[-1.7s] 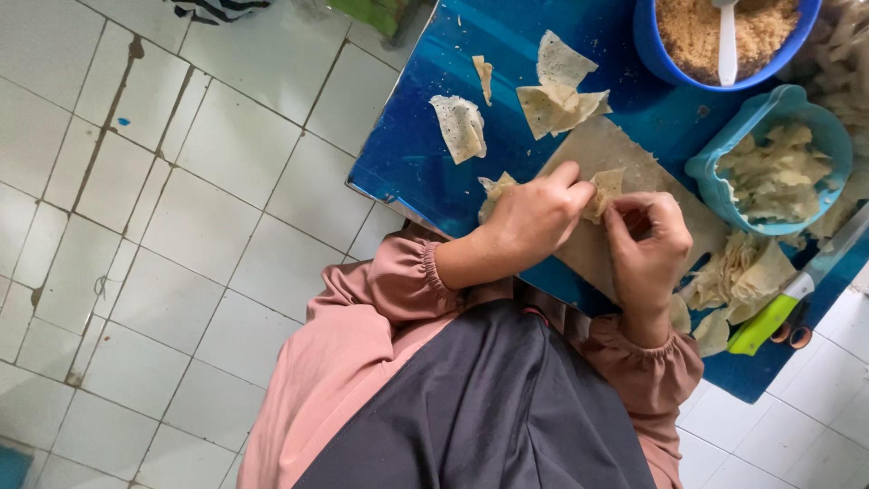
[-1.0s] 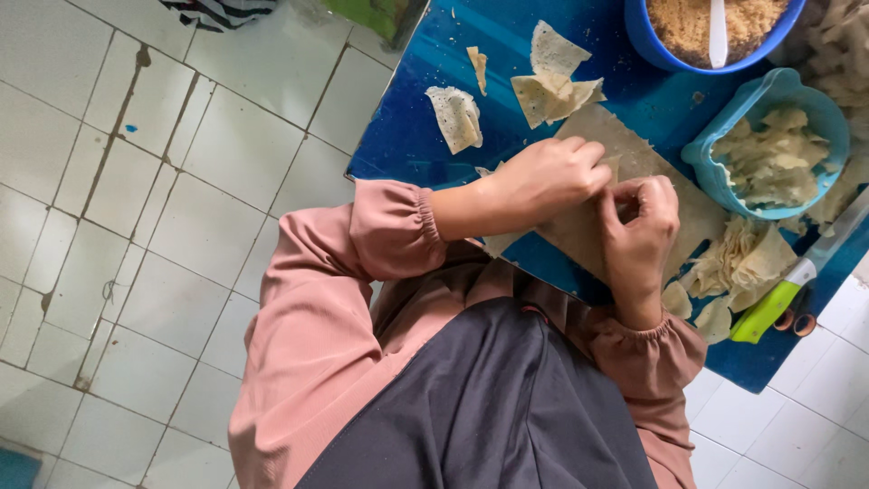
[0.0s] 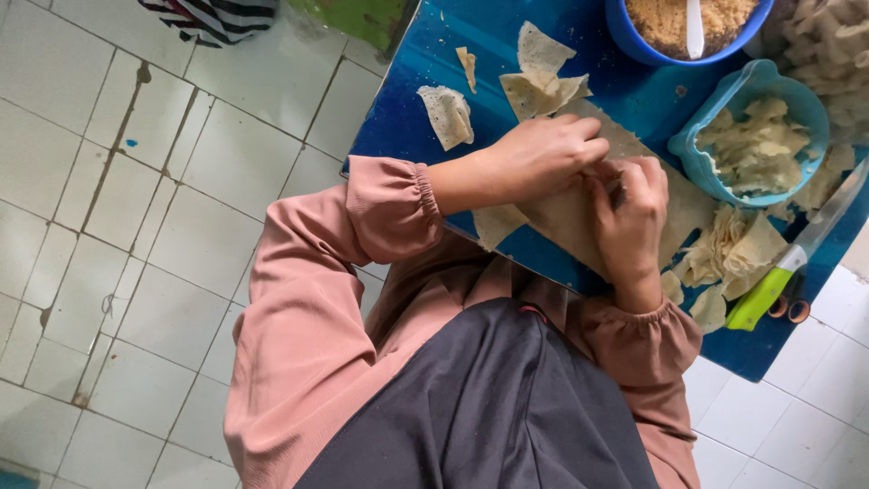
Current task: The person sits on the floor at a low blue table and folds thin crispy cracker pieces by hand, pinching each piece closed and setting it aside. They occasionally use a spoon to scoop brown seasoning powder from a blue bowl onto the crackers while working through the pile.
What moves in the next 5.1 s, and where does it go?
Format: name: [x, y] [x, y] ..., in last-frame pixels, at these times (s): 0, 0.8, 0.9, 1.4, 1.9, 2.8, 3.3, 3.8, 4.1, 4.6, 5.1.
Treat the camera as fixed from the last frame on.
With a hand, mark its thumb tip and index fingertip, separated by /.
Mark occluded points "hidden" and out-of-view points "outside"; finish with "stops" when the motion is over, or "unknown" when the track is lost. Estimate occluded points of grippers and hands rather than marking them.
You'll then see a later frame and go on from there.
small rolled cracker piece: [603, 167] [604, 146] [602, 139] hidden hidden hidden hidden hidden hidden hidden hidden
triangular cracker piece: [496, 225] [496, 225] [496, 225] [504, 225] [510, 219] [566, 147] [601, 193] [590, 177] stops
pale fan-shaped cracker piece: [540, 52] [540, 52] [540, 52] [540, 52] [540, 52] [540, 52] [540, 52] [542, 62] [585, 138] [575, 169] [574, 187]
left hand: [584, 170]/[586, 155] [572, 139]/[600, 101] [541, 144]/[572, 101] [510, 209]/[517, 179] [511, 211]/[517, 206] [568, 137]/[564, 102] [609, 158]/[617, 147] [526, 66]/[526, 59] [565, 116]/[570, 115] [572, 166]/[583, 177] [564, 203]/[564, 191]
right hand: [597, 179]/[604, 169] [604, 168]/[612, 152] [606, 160]/[613, 138] [856, 63]/outside [612, 91]/[635, 77] [601, 129]/[592, 126] [614, 176]/[625, 195] [643, 186]/[645, 204] [630, 175]/[621, 150] [583, 198]/[591, 190] [588, 198]/[591, 190]

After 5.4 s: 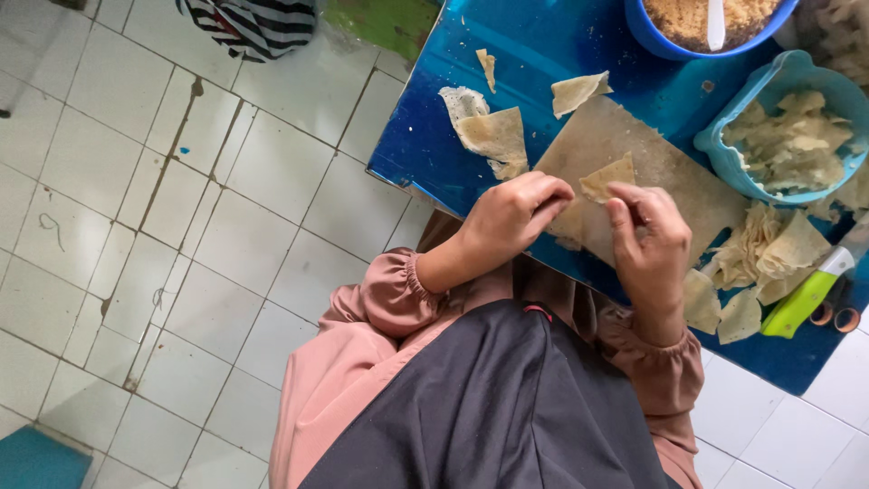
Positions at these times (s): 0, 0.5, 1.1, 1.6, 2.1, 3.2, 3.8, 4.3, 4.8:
triangular cracker piece: [611, 177] [611, 177] [611, 177] [611, 177] [611, 177] [608, 207] [608, 209] [618, 208] [617, 204]
pale fan-shaped cracker piece: [584, 217] [731, 212] [716, 222] [691, 213] stops
small cracker scrap: [508, 168] [508, 168] [510, 170] [538, 169] [590, 224] hidden hidden hidden hidden
left hand: [566, 201]/[568, 192] [620, 201]/[640, 182] [496, 165]/[496, 152] [522, 165]/[521, 168] [578, 223]/[572, 217] [584, 209]/[586, 187] [588, 214]/[577, 194] [598, 210]/[587, 188] [600, 208]/[592, 184]
right hand: [611, 204]/[609, 190] [736, 222]/[745, 216] [714, 244]/[726, 229] [664, 226]/[666, 214] [590, 225]/[591, 225] [675, 217]/[686, 203] [729, 171]/[732, 167] [687, 190]/[695, 160] [670, 222]/[639, 172]

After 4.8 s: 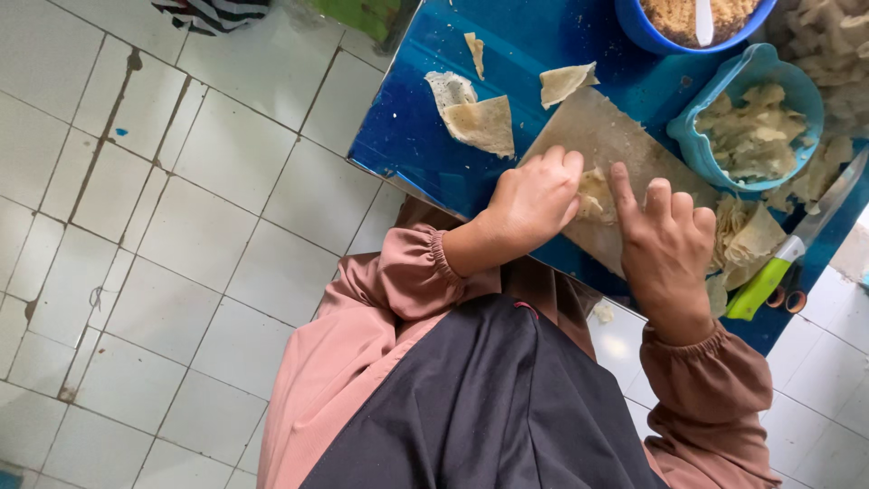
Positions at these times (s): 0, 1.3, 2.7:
triangular cracker piece: [593, 196] [592, 196] [579, 183]
white plastic spoon: [703, 19] outside outside
left hand: [575, 198]/[568, 175] [572, 195]/[565, 179] [556, 173]/[550, 170]
right hand: [642, 213]/[614, 164] [704, 11]/outside outside

